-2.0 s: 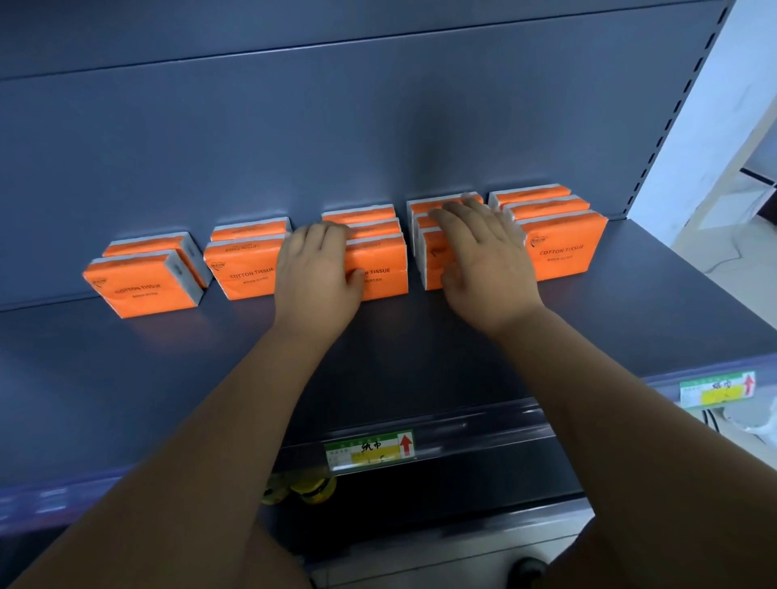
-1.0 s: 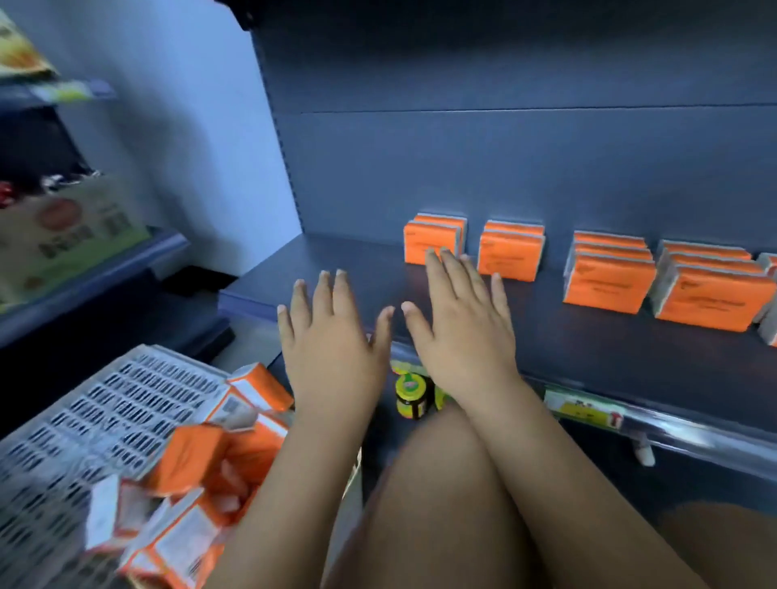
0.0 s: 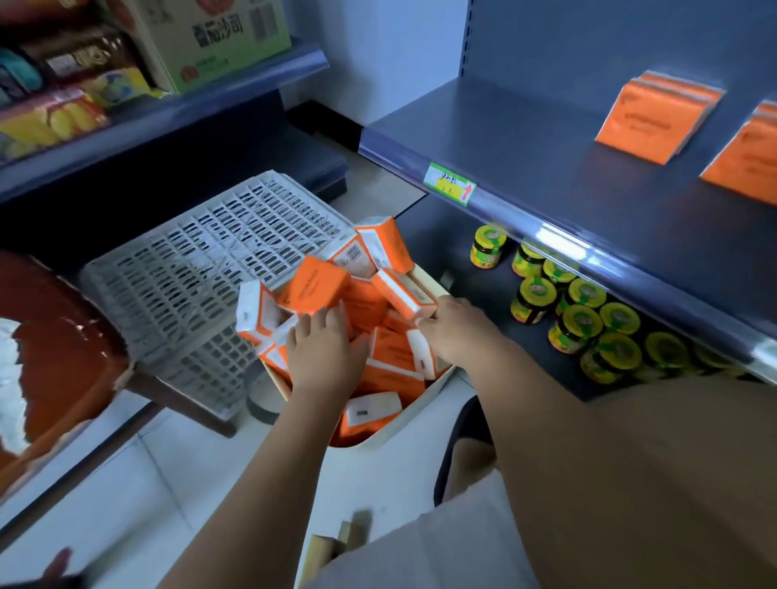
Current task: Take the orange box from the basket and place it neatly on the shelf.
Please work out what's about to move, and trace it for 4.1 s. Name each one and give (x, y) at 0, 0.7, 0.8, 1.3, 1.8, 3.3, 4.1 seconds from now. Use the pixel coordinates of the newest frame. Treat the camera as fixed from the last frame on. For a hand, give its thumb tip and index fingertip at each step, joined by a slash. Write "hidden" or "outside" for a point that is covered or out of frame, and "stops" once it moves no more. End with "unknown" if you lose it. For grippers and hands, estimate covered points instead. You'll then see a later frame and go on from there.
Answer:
orange tissue pack: hidden (327, 320) (331, 313) (354, 248) (454, 194) outside (693, 130)
orange tissue pack: (403, 293) (396, 292) (398, 291) (407, 249) (493, 202) outside outside
left hand: (368, 335)/(336, 318) (319, 342)/(322, 321) (324, 334)/(324, 310) (337, 252)/(330, 234) (426, 205)/(412, 230) (710, 115)/(711, 64) (628, 140)/(647, 98)
right hand: (422, 313)/(436, 306) (391, 315)/(417, 300) (399, 311)/(422, 301) (426, 252)/(433, 271) (506, 206)/(500, 225) outside outside

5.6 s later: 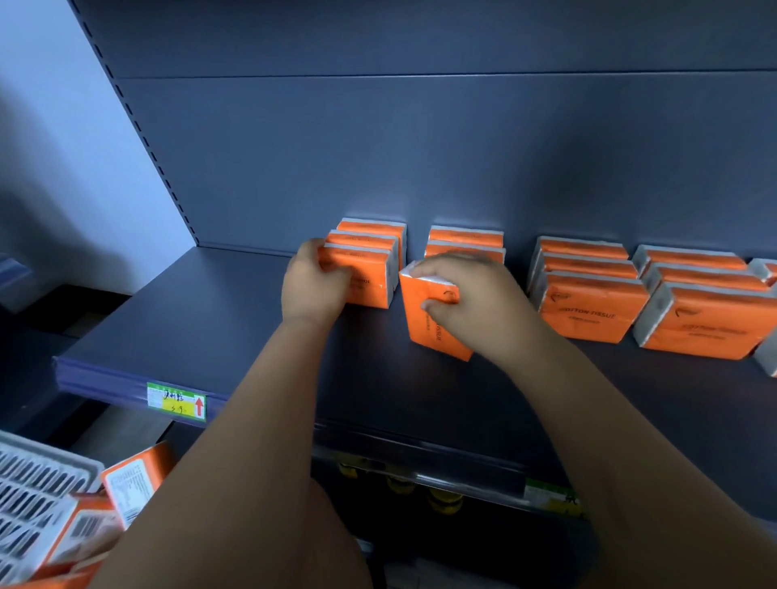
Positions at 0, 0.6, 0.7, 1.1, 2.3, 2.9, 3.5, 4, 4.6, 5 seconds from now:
orange tissue pack: (437, 313) (459, 297) (460, 298) (448, 291) (461, 293) stops
orange tissue pack: outside outside outside outside outside outside outside outside outside (431, 363)
orange tissue pack: outside outside outside outside outside outside outside outside (87, 447) (605, 440)
left hand: (338, 270)/(330, 244) (347, 253)/(325, 241) (346, 253)/(327, 241) (345, 257)/(327, 242) (49, 571)/outside outside outside outside outside (363, 412)/(394, 321)
right hand: (432, 304)/(409, 268) (472, 287)/(458, 251) (474, 297)/(452, 268) (478, 303)/(443, 270) (5, 508)/(57, 416) outside outside outside (144, 432)/(177, 354) (595, 419)/(636, 341)

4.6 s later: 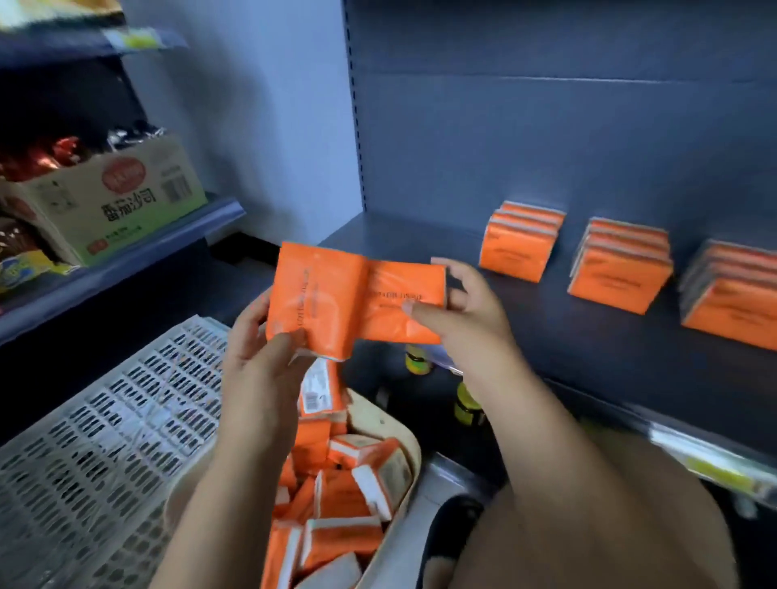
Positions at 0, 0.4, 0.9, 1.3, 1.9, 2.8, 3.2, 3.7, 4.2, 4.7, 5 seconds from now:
orange tissue pack: (316, 300) (683, 273) outside outside outside outside outside outside outside stops
orange tissue pack: (402, 301) outside outside outside outside outside outside outside outside stops
left hand: (307, 336)/(294, 294) (627, 299)/(675, 238) outside outside outside outside outside outside outside (443, 360)/(391, 329) (264, 490)/(218, 472)
right hand: (404, 312)/(427, 267) outside outside outside outside outside outside outside outside (496, 330)/(497, 296) (311, 462)/(327, 413)

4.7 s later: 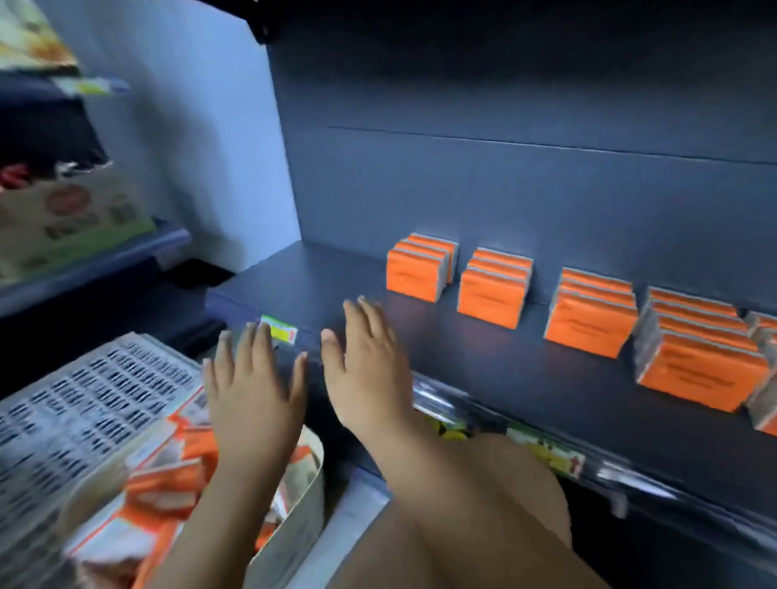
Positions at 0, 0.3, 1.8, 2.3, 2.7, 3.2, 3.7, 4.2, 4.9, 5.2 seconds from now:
orange tissue pack: hidden hidden (129, 491) (98, 477) (150, 398) (283, 326) (500, 291) (499, 295) (469, 314) (467, 310)
orange tissue pack: hidden hidden (155, 481) (180, 431) (220, 376) (357, 314) (651, 323) (632, 316) (571, 337) (572, 339)
left hand: (299, 361)/(260, 336) (124, 481)/(87, 470) (122, 506)/(119, 513) (99, 503)/(74, 462) (153, 427)/(94, 382) (271, 350)/(262, 323) (479, 312)/(482, 279) (468, 302)/(468, 264) (439, 321)/(461, 296) (436, 312)/(450, 282)
right hand: (331, 331)/(349, 307) (175, 456)/(205, 415) (200, 468)/(194, 447) (217, 431)/(222, 409) (255, 384)/(279, 358) (374, 326)/(415, 308) (660, 332)/(677, 315) (635, 307)/(643, 287) (563, 345)/(560, 311) (588, 352)/(582, 317)

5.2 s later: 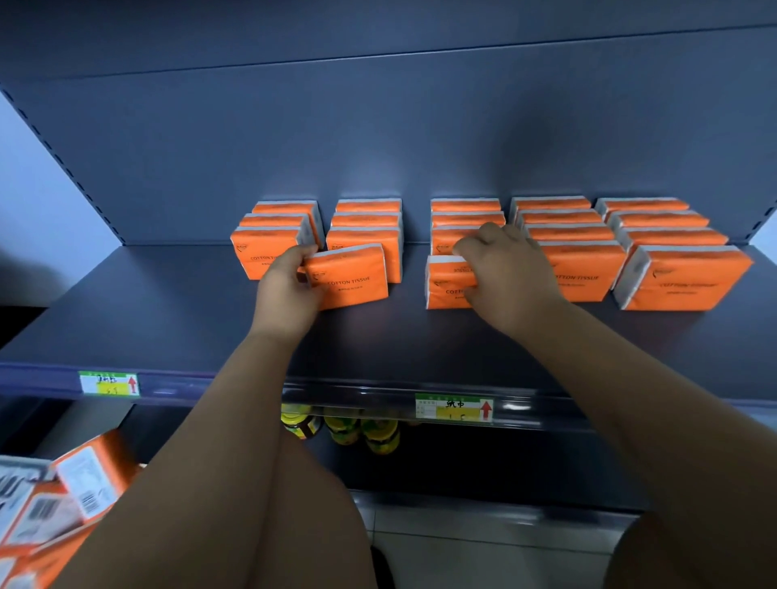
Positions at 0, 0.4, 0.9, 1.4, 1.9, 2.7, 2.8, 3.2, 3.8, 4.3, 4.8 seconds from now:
orange tissue pack: (347, 277) (361, 270) (360, 270) (363, 269) (346, 282) stops
orange tissue pack: (459, 282) (462, 276) (464, 272) (463, 268) (474, 270) stops
orange tissue pack: (208, 541) (208, 541) (208, 541) (208, 541) (208, 541) (208, 541) (208, 541) (203, 558) (210, 539) (154, 387) (220, 311)
left hand: (312, 291)/(318, 250) (339, 278)/(328, 238) (345, 279)/(328, 239) (347, 275)/(330, 235) (334, 270)/(291, 248) outside outside outside outside outside (4, 403)/outside
right hand: (478, 287)/(465, 251) (488, 278)/(467, 244) (495, 274)/(476, 244) (488, 287)/(470, 249) (358, 279)/(369, 232) (103, 547)/(127, 488) (121, 576)/(142, 530) (166, 584)/(137, 571) (183, 550)/(170, 537) (102, 390)/(120, 397) (189, 337)/(191, 323)

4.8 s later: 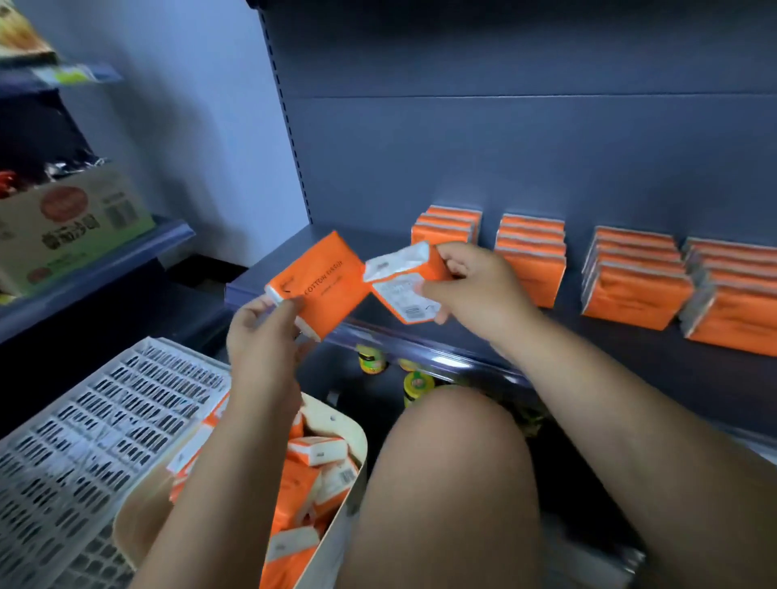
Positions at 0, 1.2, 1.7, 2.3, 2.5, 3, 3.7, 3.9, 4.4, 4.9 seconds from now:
orange tissue pack: (321, 285) (441, 256) (437, 235) stops
orange tissue pack: (408, 282) (516, 236) (504, 241) (470, 262) (455, 266) (448, 244) (423, 265) (428, 271) (435, 270) (435, 270)
left hand: (298, 302)/(284, 301) (411, 254)/(411, 246) (438, 227)/(444, 251) (429, 265)/(439, 248) (420, 272)/(431, 254) (442, 280)/(440, 271) (393, 270)/(404, 247) (399, 270)/(401, 248) (395, 261)/(392, 254) (284, 392)/(255, 371)
right hand: (417, 288)/(421, 277) (537, 241)/(524, 242) (525, 271)/(525, 239) (521, 258)/(512, 254) (501, 259)/(496, 253) (461, 269)/(465, 263) (447, 287)/(448, 265) (450, 289)/(456, 264) (463, 286)/(470, 277) (288, 353)/(285, 294)

